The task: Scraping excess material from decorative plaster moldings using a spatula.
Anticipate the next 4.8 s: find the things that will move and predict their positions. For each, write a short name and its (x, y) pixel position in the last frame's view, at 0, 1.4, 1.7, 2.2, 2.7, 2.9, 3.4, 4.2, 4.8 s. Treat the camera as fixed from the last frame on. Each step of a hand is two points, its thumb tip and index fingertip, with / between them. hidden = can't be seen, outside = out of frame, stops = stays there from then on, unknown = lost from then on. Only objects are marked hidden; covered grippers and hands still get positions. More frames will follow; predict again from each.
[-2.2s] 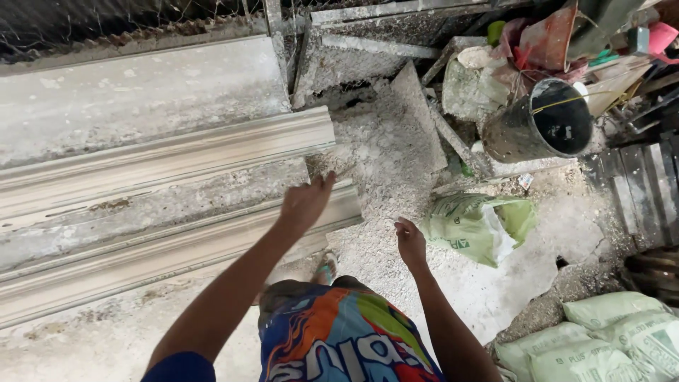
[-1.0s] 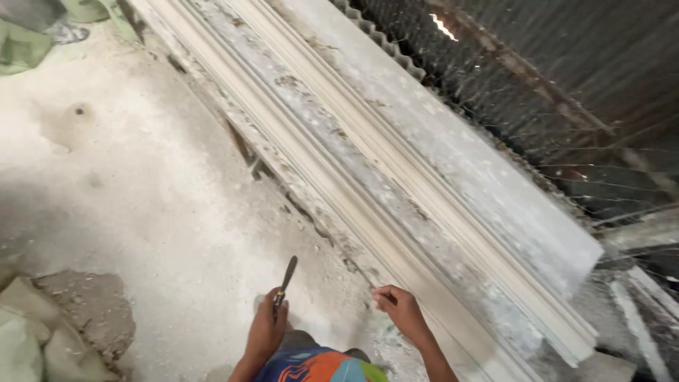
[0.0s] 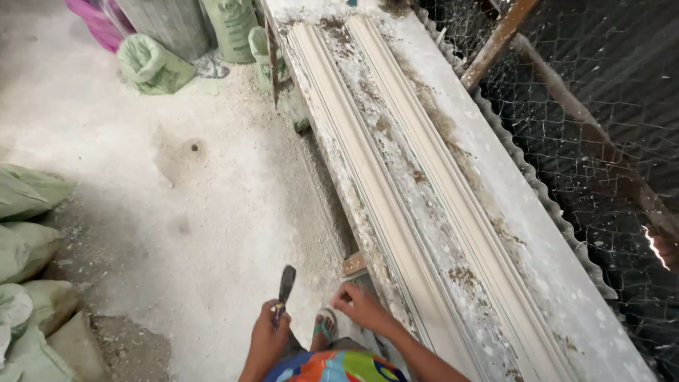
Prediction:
metal spatula with purple handle: (283, 294) (357, 55) (376, 31) (398, 24) (399, 19) (399, 16) (396, 15) (399, 3) (389, 20)
left hand: (285, 318)/(281, 303) (358, 54)/(355, 60) (377, 32)/(372, 36) (392, 8)/(398, 1) (389, 17)/(396, 15) (391, 11)/(394, 12) (387, 13)/(391, 12) outside (386, 19)/(392, 22)
right hand: (335, 304)/(340, 304) (374, 76)/(372, 80) (369, 33)/(387, 39) (394, 29)/(400, 29) (401, 21)/(401, 23) (401, 17)/(400, 20) (401, 16)/(400, 19) (385, 2)/(400, 6) (404, 72)/(420, 74)

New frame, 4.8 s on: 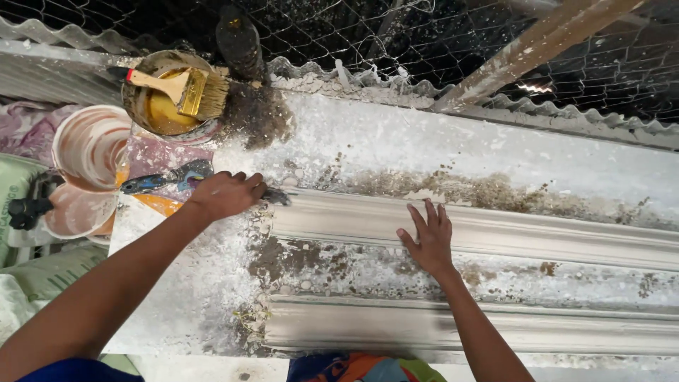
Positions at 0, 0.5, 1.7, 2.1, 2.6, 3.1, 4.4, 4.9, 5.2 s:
metal spatula with purple handle: (253, 190) (259, 192) (297, 189) (309, 189) (314, 189) (320, 191) (377, 193) (431, 209) (401, 205)
left hand: (251, 195)/(257, 184) (253, 197)/(266, 185) (301, 193)/(317, 189) (317, 193)/(329, 189) (323, 195)/(332, 191) (328, 199)/(336, 194) (388, 198)/(388, 197) (440, 210)/(444, 210) (408, 207)/(416, 206)
right hand: (398, 231)/(408, 206) (397, 230)/(411, 204) (402, 229)/(414, 202) (403, 229)/(415, 202) (404, 229)/(416, 203) (405, 230)/(417, 203) (422, 241)/(435, 213) (511, 244)/(509, 223) (511, 242)/(512, 219)

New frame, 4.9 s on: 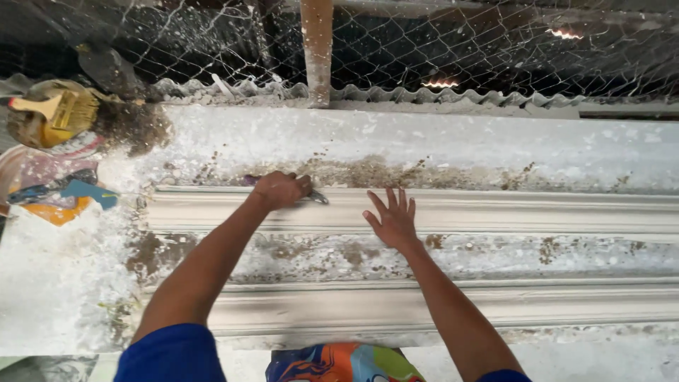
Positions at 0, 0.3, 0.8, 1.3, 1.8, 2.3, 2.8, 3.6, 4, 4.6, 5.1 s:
metal spatula with purple handle: (287, 189) (244, 184) (283, 188) (316, 192) (325, 189) (345, 185) (362, 186) (427, 187) (451, 188) (477, 185) (470, 182)
left hand: (295, 189)/(305, 190) (251, 187)/(264, 185) (289, 191)/(299, 190) (329, 199)/(330, 194) (335, 194)/(338, 193) (354, 191)/(363, 184) (374, 189)/(380, 187) (435, 189)/(442, 186) (457, 189)/(464, 187) (486, 189)/(489, 188) (481, 182)/(483, 182)
right hand: (365, 212)/(369, 193) (365, 211)/(370, 189) (366, 209)/(371, 189) (367, 214)/(373, 192) (368, 216)/(378, 193) (413, 212)/(423, 190) (452, 215)/(448, 191) (468, 212)/(466, 189) (493, 212)/(492, 187) (509, 212)/(513, 188) (564, 215)/(568, 211)

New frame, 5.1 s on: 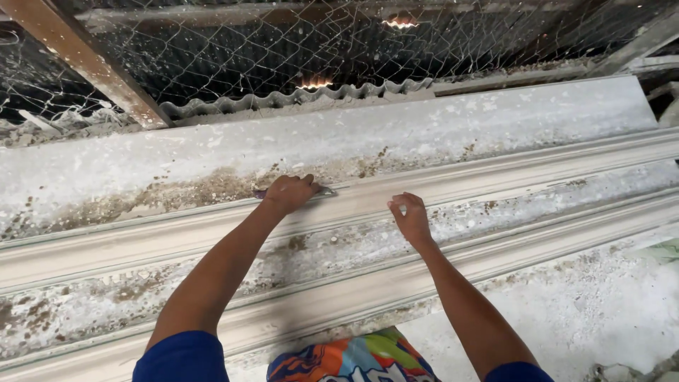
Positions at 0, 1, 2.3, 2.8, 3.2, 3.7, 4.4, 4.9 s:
metal spatula with purple handle: (296, 192) (295, 206) (303, 203) (313, 201) (336, 197) (351, 193) (334, 195) (358, 189)
left hand: (305, 190)/(311, 189) (303, 204)/(313, 200) (314, 201)/(321, 200) (323, 202)/(333, 195) (341, 199)/(349, 192) (362, 191)/(370, 186) (348, 194)/(348, 195) (369, 188)/(370, 189)
right hand: (388, 204)/(392, 199) (390, 209)/(387, 187) (390, 207)/(387, 186) (389, 207)/(386, 184) (390, 206)/(387, 184) (391, 205)/(389, 183) (408, 204)/(405, 181) (414, 201)/(411, 177)

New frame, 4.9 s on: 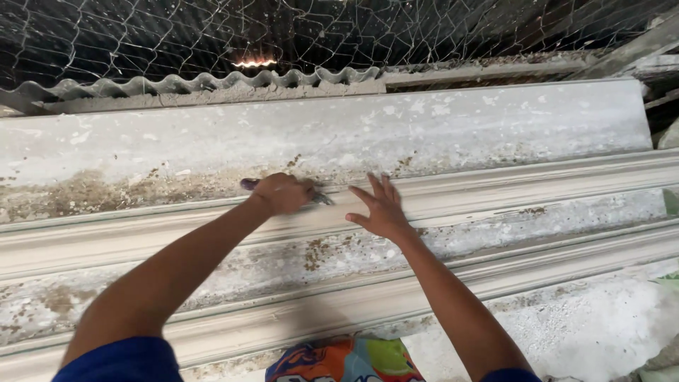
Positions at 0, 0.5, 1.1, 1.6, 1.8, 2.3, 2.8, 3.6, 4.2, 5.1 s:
metal spatula with purple handle: (289, 192) (331, 188) (353, 180) (366, 180) (371, 175) (351, 190) (378, 186) (366, 186) (391, 183) (444, 175)
left hand: (301, 193)/(305, 194) (341, 189)/(345, 188) (365, 183)/(367, 184) (373, 181)/(372, 184) (377, 184)/(377, 186) (364, 193)/(366, 190) (387, 189)/(392, 187) (373, 192)/(379, 189) (401, 183)/(404, 182) (450, 177)/(450, 180)
right hand: (346, 217)/(350, 187) (362, 214)/(365, 185) (374, 209)/(388, 179) (423, 197)/(433, 179) (435, 192)/(445, 180) (447, 178)/(457, 184) (438, 206)/(441, 180) (442, 206)/(443, 179) (460, 204)/(464, 175) (471, 206)/(483, 175)

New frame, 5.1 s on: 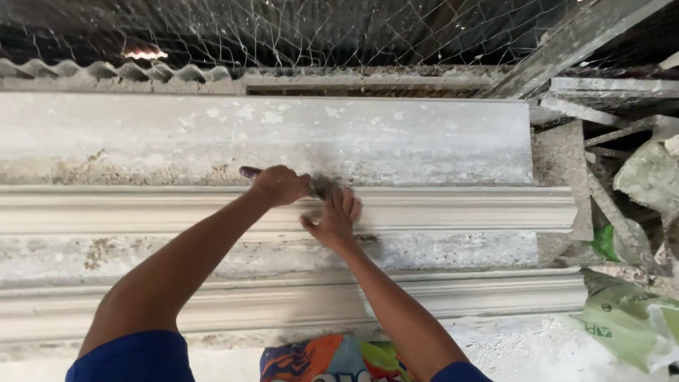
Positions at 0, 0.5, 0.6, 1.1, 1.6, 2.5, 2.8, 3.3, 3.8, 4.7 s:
metal spatula with purple handle: (286, 183) (258, 187) (234, 186) (291, 187) (319, 187) (333, 184) (337, 189) (352, 187) (355, 186) (407, 190)
left hand: (291, 185)/(295, 190) (266, 194)/(279, 194) (250, 189)/(262, 186) (306, 191)/(310, 191) (328, 192)/(335, 193) (341, 182)/(336, 181) (350, 189)/(353, 190) (363, 190)/(368, 190) (367, 188)/(371, 187) (411, 188)/(414, 185)
right hand: (301, 219)/(326, 187) (390, 219)/(399, 190) (392, 220)/(399, 191) (394, 220)/(400, 190) (396, 219)/(403, 190) (372, 212)/(381, 189) (387, 217)/(396, 191) (403, 219)/(416, 190) (419, 222)/(431, 194) (465, 225)/(474, 201)

